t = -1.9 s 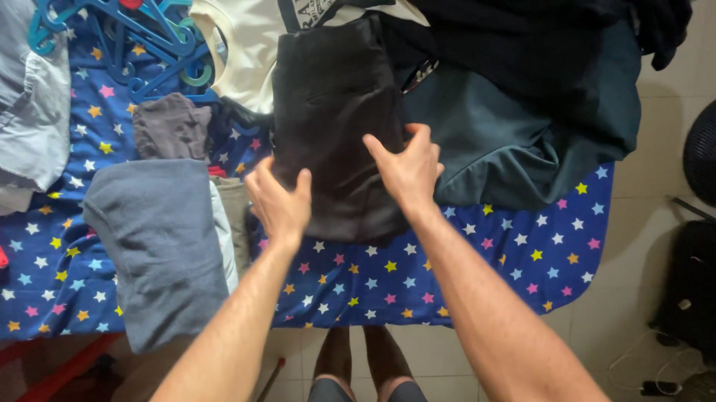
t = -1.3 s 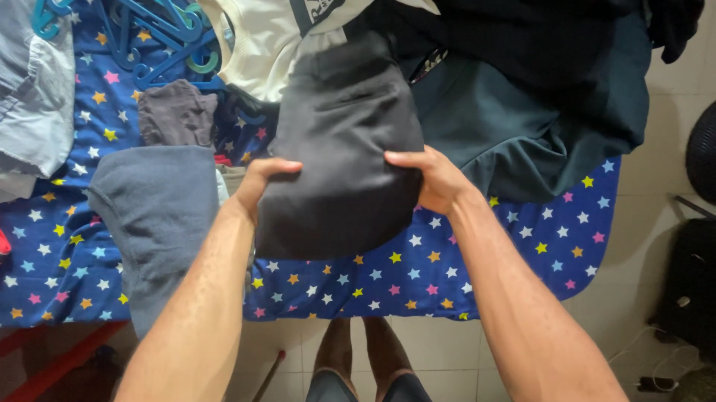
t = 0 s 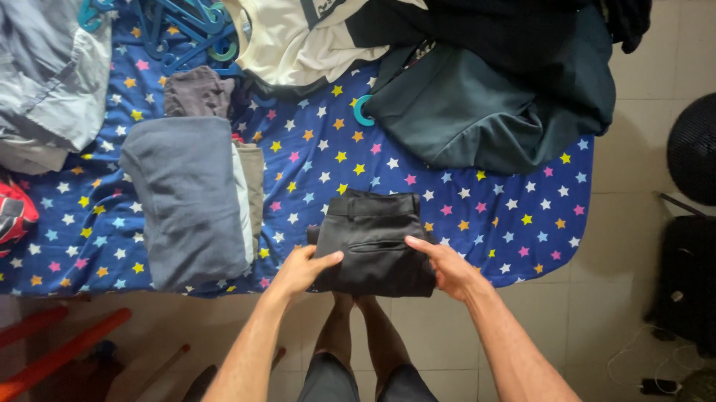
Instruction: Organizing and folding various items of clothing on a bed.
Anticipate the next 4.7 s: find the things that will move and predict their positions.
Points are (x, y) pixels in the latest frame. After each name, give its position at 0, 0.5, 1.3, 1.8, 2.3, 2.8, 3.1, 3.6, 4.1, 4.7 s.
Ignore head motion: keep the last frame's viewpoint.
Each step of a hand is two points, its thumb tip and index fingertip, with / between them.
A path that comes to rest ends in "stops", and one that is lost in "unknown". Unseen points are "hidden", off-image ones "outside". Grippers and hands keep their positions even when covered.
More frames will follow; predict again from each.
black trousers: (373, 246) (365, 265) (366, 297) (362, 265) (368, 277) (343, 288) (354, 276) (357, 271) (353, 261) (298, 275)
left hand: (338, 255)/(336, 256) (336, 295)/(333, 273) (333, 330)/(329, 309) (337, 279)/(315, 268) (346, 279)/(345, 257) (290, 220)/(329, 229) (279, 236)/(338, 244) (344, 263)/(350, 255) (377, 309)/(343, 254) (267, 259)/(273, 247)
right hand: (420, 241)/(429, 254) (392, 278)/(391, 259) (388, 346)/(381, 313) (390, 269)/(401, 248) (384, 261)/(378, 216) (371, 291)/(353, 264) (374, 277)/(361, 265) (388, 266)/(407, 243) (383, 264)/(365, 267) (339, 247)/(319, 250)

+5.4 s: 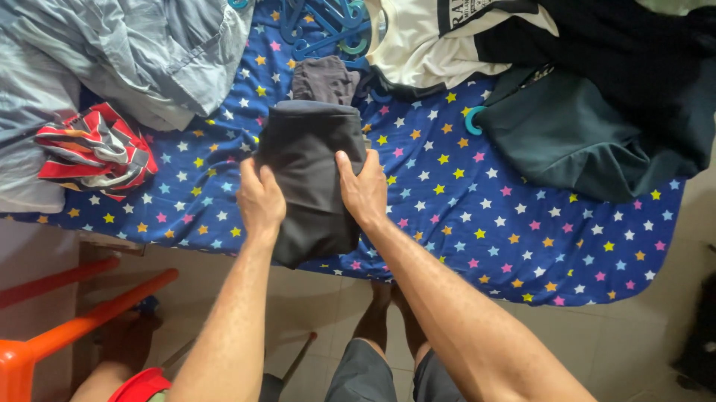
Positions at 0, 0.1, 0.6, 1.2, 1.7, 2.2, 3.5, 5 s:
black trousers: (311, 184) (312, 185) (312, 181) (313, 177) (333, 172) stops
dark teal blazer: (587, 134) (587, 134) (587, 134) (587, 134) (587, 134) (587, 134) (587, 134) (704, 125)
teal hanger with floral tie: (474, 118) (474, 118) (474, 118) (474, 118) (474, 118) (474, 118) (474, 118) outside
left hand: (265, 165)/(254, 157) (265, 160)/(255, 167) (280, 160)/(275, 177) (320, 175)/(314, 147) (332, 187)/(313, 142) (331, 181)/(311, 141) (512, 201)/(502, 205) outside
right hand: (340, 153)/(357, 152) (340, 152)/(356, 154) (344, 144)/(353, 153) (344, 155)/(357, 151) (332, 157)/(355, 121) (321, 157)/(330, 120) (520, 314)/(520, 312) outside

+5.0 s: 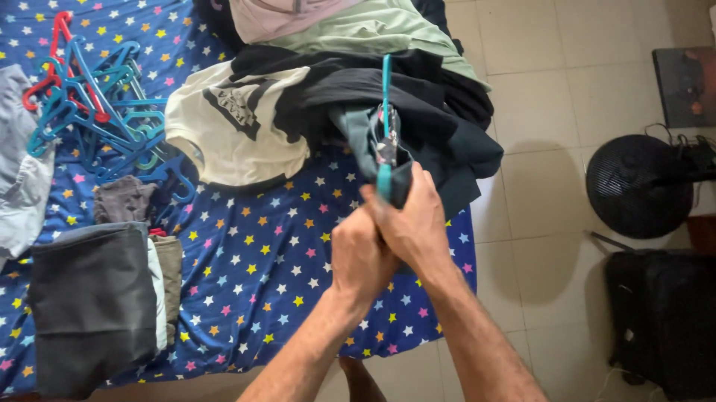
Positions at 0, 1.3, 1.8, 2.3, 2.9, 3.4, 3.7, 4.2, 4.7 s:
dark teal blazer: (414, 156) (516, 251) (524, 376) outside outside outside outside outside outside
teal hanger with floral tie: (386, 140) (648, 325) hidden hidden outside (357, 30) outside stops
left hand: (403, 222)/(392, 215) (439, 186)/(448, 201) (406, 387)/(424, 376) outside outside outside (489, 175)/(482, 187) outside unknown
right hand: (367, 188)/(397, 177) outside unknown

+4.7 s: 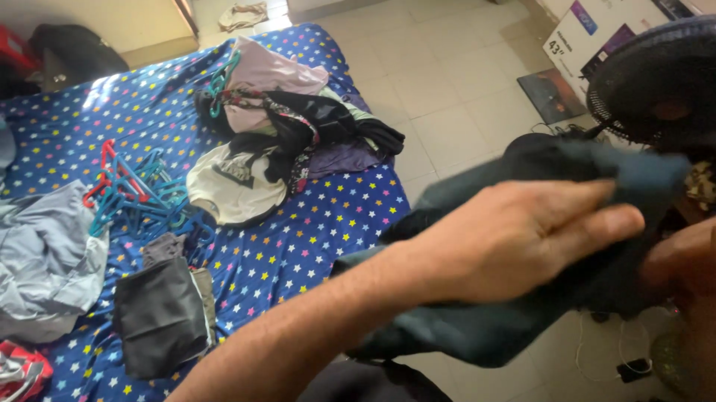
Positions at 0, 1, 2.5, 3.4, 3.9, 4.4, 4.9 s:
dark teal blazer: (526, 279) (396, 185) (364, 204) (155, 187) (142, 355) outside (341, 293)
left hand: (633, 223)/(614, 217) (344, 43)/(347, 7) (291, 95)/(304, 130) outside outside/(14, 381) unknown
right hand: (688, 255)/(664, 244) (469, 233)/(476, 239) (465, 224)/(460, 232) (293, 397)/(302, 267) (378, 317)/(374, 308) (508, 323)/(500, 324) (582, 336)/(561, 326)

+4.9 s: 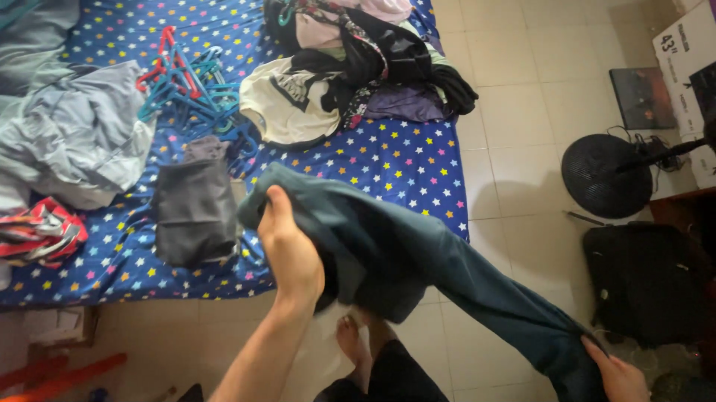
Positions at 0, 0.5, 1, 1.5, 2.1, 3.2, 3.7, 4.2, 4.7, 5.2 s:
dark teal blazer: (375, 251) (379, 208) (382, 195) (380, 205) (379, 186) (359, 162) (372, 180) (377, 178) (382, 182) (391, 174)
left hand: (270, 191)/(300, 181) (346, 95)/(366, 100) (361, 81)/(366, 94) (398, 175)/(387, 175) (297, 203)/(296, 205) (202, 99)/(194, 107) (305, 196)/(293, 203) (362, 283)/(357, 282) (385, 222)/(390, 224) (403, 92)/(395, 108)
right hand: (602, 357)/(582, 342) (603, 333)/(584, 335) (551, 250)/(566, 248) (481, 208)/(480, 218) (485, 181)/(494, 176) (384, 196)/(382, 201) (358, 233)/(368, 236) (379, 225)/(395, 228) (410, 250)/(411, 247) (503, 168)/(497, 182)

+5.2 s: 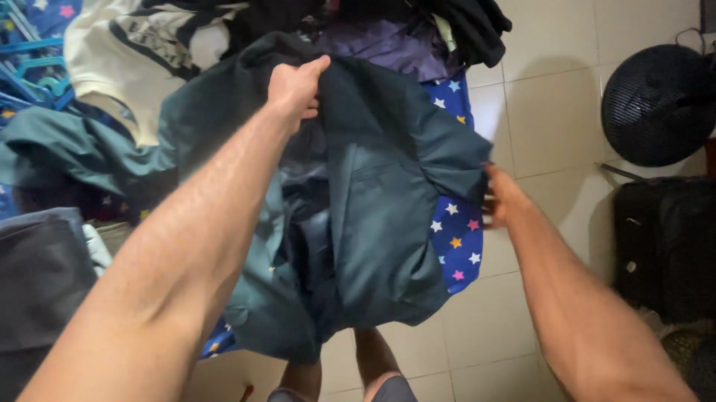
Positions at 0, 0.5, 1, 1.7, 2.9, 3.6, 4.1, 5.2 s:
dark teal blazer: (324, 190) (323, 194) (299, 197) (295, 205) (280, 207) (280, 163) (260, 179) (300, 165)
left hand: (326, 60)/(318, 84) (336, 44)/(336, 66) (283, 214)/(276, 218) (259, 340)/(251, 341) (205, 266)/(217, 263) (179, 41)/(170, 38) (151, 115)/(129, 100) (216, 240)/(226, 234)
right hand: (489, 166)/(479, 182) (521, 141)/(531, 143) (356, 254)/(372, 267) (339, 299)/(357, 311) (265, 294)/(280, 302) (276, 311)/(283, 297) (304, 305)/(324, 314) (323, 226)/(337, 229)

